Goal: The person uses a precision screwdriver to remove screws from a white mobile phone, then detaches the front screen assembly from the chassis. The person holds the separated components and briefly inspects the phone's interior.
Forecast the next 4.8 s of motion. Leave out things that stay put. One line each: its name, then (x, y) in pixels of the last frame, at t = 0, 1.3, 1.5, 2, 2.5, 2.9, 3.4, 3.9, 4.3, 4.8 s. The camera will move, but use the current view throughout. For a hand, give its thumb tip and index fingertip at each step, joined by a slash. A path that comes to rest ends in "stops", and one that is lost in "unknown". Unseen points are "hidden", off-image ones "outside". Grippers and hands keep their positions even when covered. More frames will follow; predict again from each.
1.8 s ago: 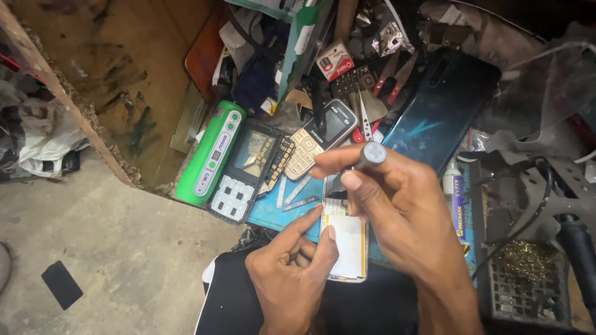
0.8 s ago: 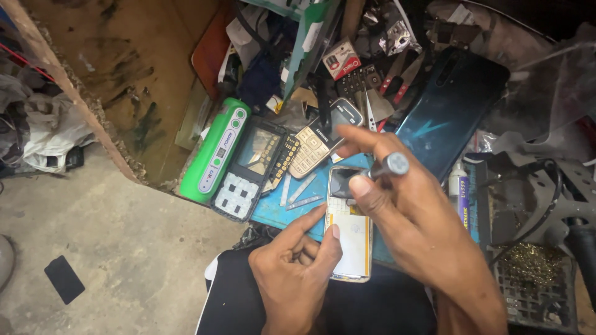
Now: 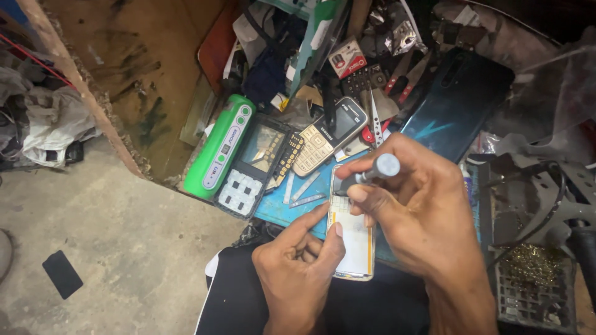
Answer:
silver precision screwdriver: (367, 176) (369, 164) (365, 169) (369, 173) (393, 161) (381, 167) (400, 158) (400, 151) (464, 132) (491, 118)
left hand: (338, 230)/(325, 205) (340, 230)/(327, 205) (341, 230)/(327, 205) (340, 232)/(327, 207) (314, 223)/(312, 200) (300, 215)/(293, 210) (305, 223)/(304, 212) (363, 202)/(356, 199) (446, 204)/(441, 193) (441, 177)/(438, 175)
right hand: (350, 188)/(364, 173) (346, 180)/(352, 160) (335, 181)/(353, 168) (342, 183)/(340, 173) (393, 145)/(390, 146) (378, 159)/(371, 154) (397, 147)/(390, 143) (393, 146)/(390, 142) (460, 126)/(458, 121) (497, 108)/(487, 105)

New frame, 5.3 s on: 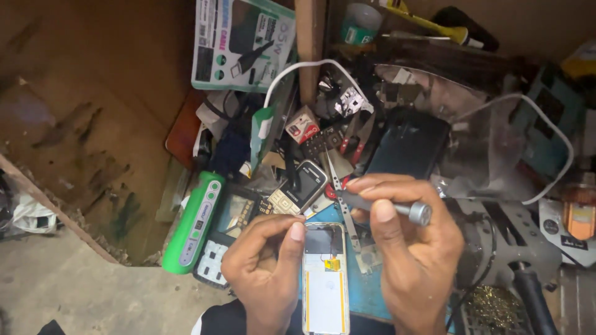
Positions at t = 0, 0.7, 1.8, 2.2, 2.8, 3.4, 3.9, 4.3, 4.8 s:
silver precision screwdriver: (377, 206) (361, 204) (352, 206) (356, 213) (338, 224) (335, 225) (334, 226) (372, 215) (379, 226)
left hand: (299, 228)/(297, 223) (286, 219)/(286, 213) (278, 215)/(280, 212) (276, 215)/(277, 210) (269, 216)/(273, 209) (267, 216)/(273, 209) (269, 216)/(276, 208) (283, 218)/(291, 212) (282, 219)/(294, 214)
right hand: (379, 203)/(371, 197) (356, 208)/(363, 197) (355, 204)/(354, 193) (357, 209)/(365, 198) (339, 225)/(346, 212) (337, 226)/(342, 214) (334, 228)/(343, 214) (361, 224)/(390, 193) (357, 233)/(417, 196)

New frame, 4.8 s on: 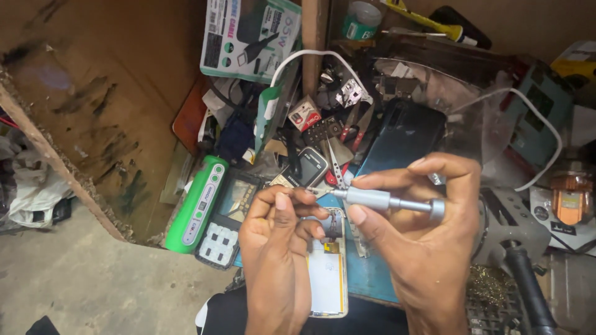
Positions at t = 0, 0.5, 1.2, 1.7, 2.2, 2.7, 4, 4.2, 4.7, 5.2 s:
silver precision screwdriver: (378, 200) (358, 207) (361, 204) (362, 204) (362, 204) (364, 204) (417, 207) stops
left hand: (282, 196)/(294, 193) (287, 201)/(294, 199) (286, 200)/(299, 197) (285, 199)/(298, 197) (287, 200)/(298, 198) (290, 202)/(300, 194) (306, 231)/(293, 217) (307, 239)/(290, 220) (303, 243)/(288, 216) (310, 238)/(284, 208)
right hand: (357, 208)/(415, 169) (335, 219)/(372, 178) (347, 210)/(366, 193) (349, 209)/(369, 192) (350, 209)/(370, 194) (351, 209)/(373, 194) (391, 211)/(407, 197) (392, 213)/(406, 198) (389, 208)/(407, 193) (392, 207)/(409, 194)

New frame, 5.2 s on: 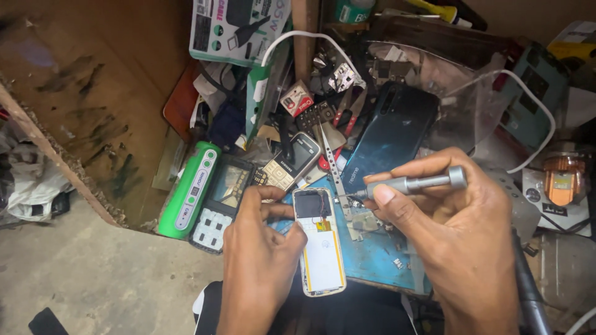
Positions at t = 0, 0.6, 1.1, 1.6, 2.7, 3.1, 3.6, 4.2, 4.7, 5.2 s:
silver precision screwdriver: (407, 186) (411, 183) (397, 189) (381, 192) (379, 194) (376, 195) (372, 195) (369, 194) (371, 196) (371, 188)
left hand: (302, 223)/(277, 193) (305, 213)/(299, 182) (296, 208)/(295, 182) (288, 207)/(288, 183) (289, 207)/(290, 183) (291, 208)/(291, 184) (295, 210)/(291, 189) (299, 208)/(291, 178) (293, 207)/(287, 190) (290, 212)/(288, 196)
right hand: (381, 188)/(398, 175) (387, 185)/(404, 172) (373, 197)/(388, 184) (364, 200)/(375, 186) (363, 204)/(372, 189) (357, 204)/(370, 189) (354, 206)/(365, 193) (354, 205)/(360, 194) (352, 204)/(361, 190) (340, 200)/(356, 164)

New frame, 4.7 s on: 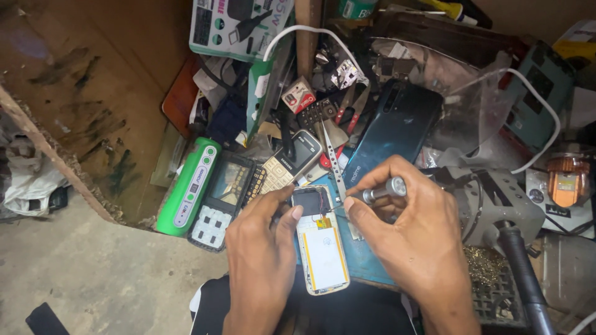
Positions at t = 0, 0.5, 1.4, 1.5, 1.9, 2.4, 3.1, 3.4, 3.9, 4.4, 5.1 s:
silver precision screwdriver: (372, 195) (372, 187) (362, 177) (361, 177) (350, 176) (347, 183) (349, 195) (342, 192) (354, 190) stops
left hand: (292, 205)/(287, 187) (289, 210)/(287, 193) (325, 208)/(319, 174) (329, 214)/(319, 173) (339, 210)/(320, 175) (340, 216)/(312, 164) (343, 208)/(307, 159) (325, 210)/(310, 160) (336, 211)/(307, 166) (332, 209)/(307, 163) (331, 209)/(310, 159)
right hand: (352, 202)/(362, 189) (340, 198)/(357, 162) (337, 184)/(340, 165) (335, 183)/(339, 165) (345, 180)/(333, 164) (345, 192)/(345, 181) (329, 203)/(340, 193) (340, 204)/(336, 189) (341, 203)/(348, 191) (342, 205)/(340, 188) (341, 202)/(341, 191)

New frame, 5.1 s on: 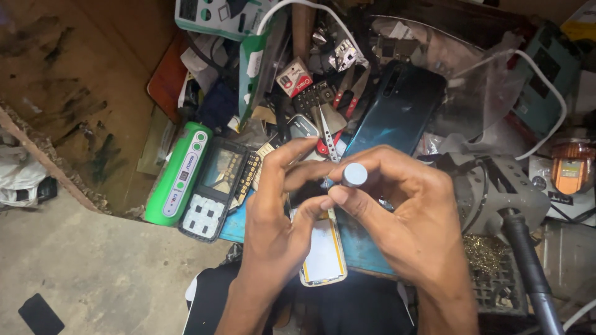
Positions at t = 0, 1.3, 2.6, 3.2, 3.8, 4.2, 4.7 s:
right hand: (337, 188)/(338, 176) (341, 197)/(338, 171) (342, 178)/(343, 164) (341, 187)/(335, 170) stops

